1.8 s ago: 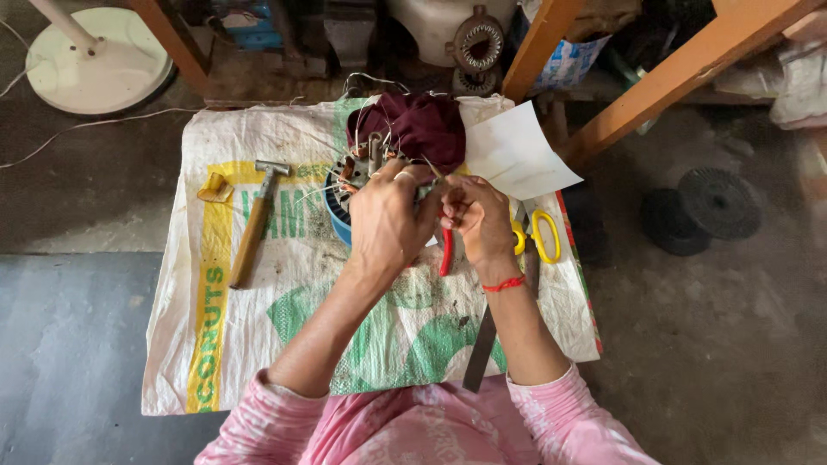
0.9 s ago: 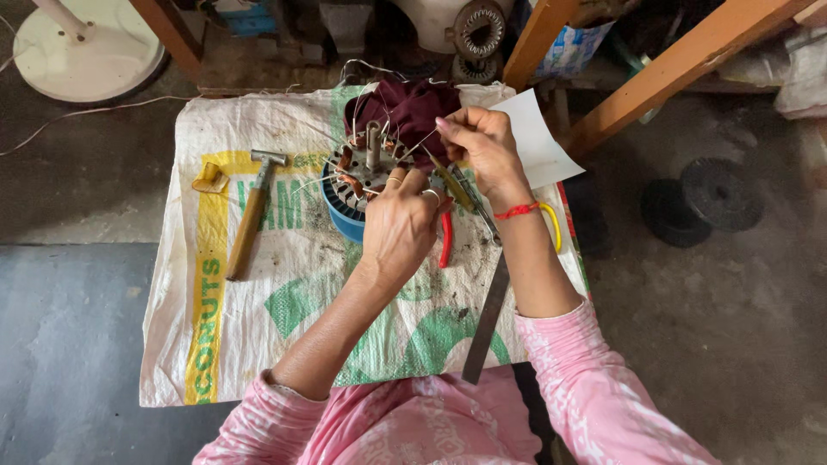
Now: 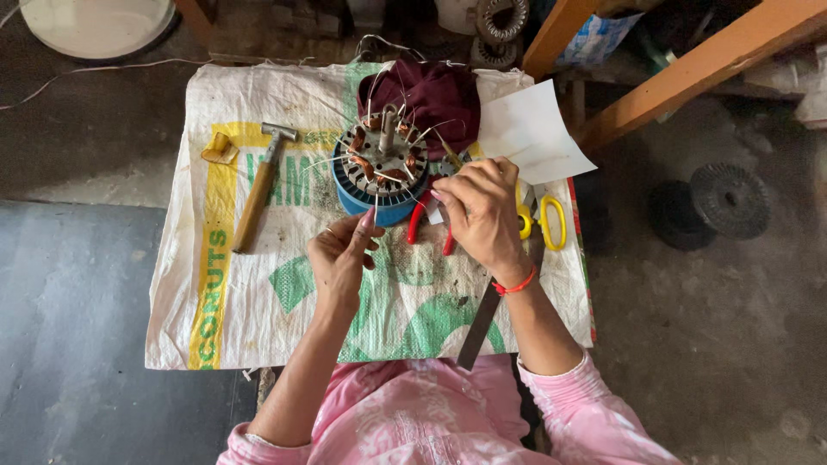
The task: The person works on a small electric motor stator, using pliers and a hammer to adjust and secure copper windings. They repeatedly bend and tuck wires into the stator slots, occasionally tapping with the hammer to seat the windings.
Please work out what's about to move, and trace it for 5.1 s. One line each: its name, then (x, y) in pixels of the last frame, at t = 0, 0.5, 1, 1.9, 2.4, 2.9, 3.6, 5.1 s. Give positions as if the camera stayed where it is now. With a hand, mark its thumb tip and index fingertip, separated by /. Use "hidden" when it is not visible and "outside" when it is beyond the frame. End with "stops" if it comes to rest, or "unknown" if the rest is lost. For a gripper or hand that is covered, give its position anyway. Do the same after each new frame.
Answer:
white-sleeved copper lead wire: (376, 207) (377, 208) (374, 200) (380, 200) (383, 198) (392, 196) (393, 191) (395, 183)
white-sleeved copper lead wire: (415, 196) (395, 182) (388, 185) (391, 185) (443, 205) (419, 195) (413, 187) (407, 185)
left hand: (370, 217)/(374, 219) (381, 220)/(385, 225) (376, 215)/(377, 234) (389, 214)/(394, 220) (397, 216)/(399, 217) (408, 208)/(411, 207) (411, 202)/(412, 201) (377, 179)/(374, 170)
right hand: (435, 189)/(438, 185) (418, 170)/(427, 170) (410, 185)/(420, 183) (415, 185)/(425, 192) (486, 239)/(494, 243) (522, 205)/(521, 208) (445, 184)/(446, 181) (431, 190)/(430, 185)

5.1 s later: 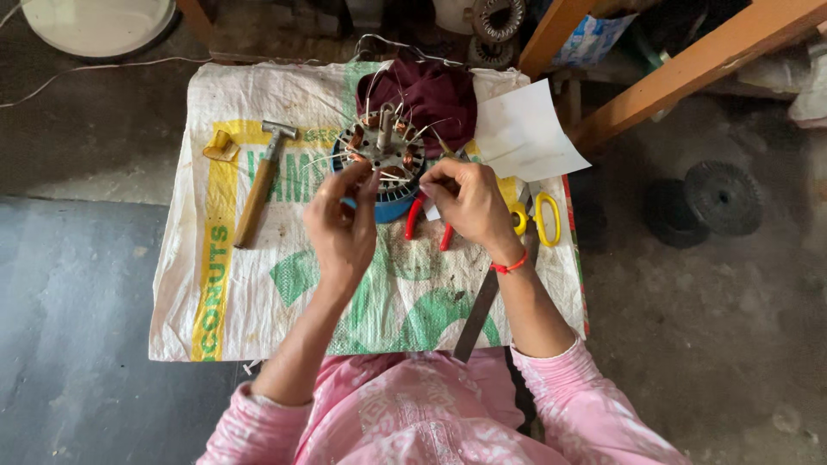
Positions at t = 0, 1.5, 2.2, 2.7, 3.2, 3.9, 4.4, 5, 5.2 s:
left hand: (373, 176)/(371, 166) (401, 177)/(403, 176) (406, 177)/(403, 175) (404, 179)/(409, 175) (408, 179)/(412, 172) stops
right hand: (427, 187)/(426, 182) (429, 179)/(428, 164) (427, 187)/(428, 183) (432, 169)/(436, 167) (429, 177)/(433, 179) (437, 181)/(442, 180) (430, 175)/(435, 175) (435, 173)/(436, 170) (442, 176)/(447, 179)

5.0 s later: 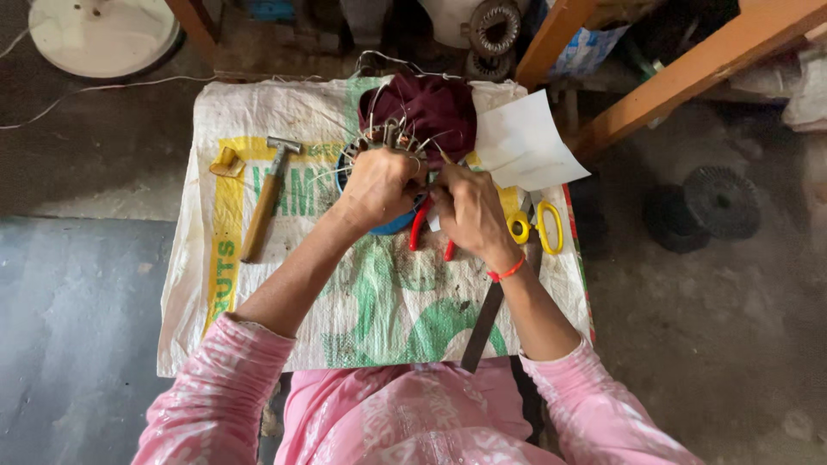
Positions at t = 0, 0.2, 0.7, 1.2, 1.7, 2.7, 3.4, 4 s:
right hand: (437, 179)/(438, 176) (444, 182)/(449, 185) (446, 184)/(452, 182) (445, 185)/(450, 184) (436, 191)/(435, 188) (432, 189)/(439, 191) (446, 183)/(456, 171) (443, 189)/(446, 184)

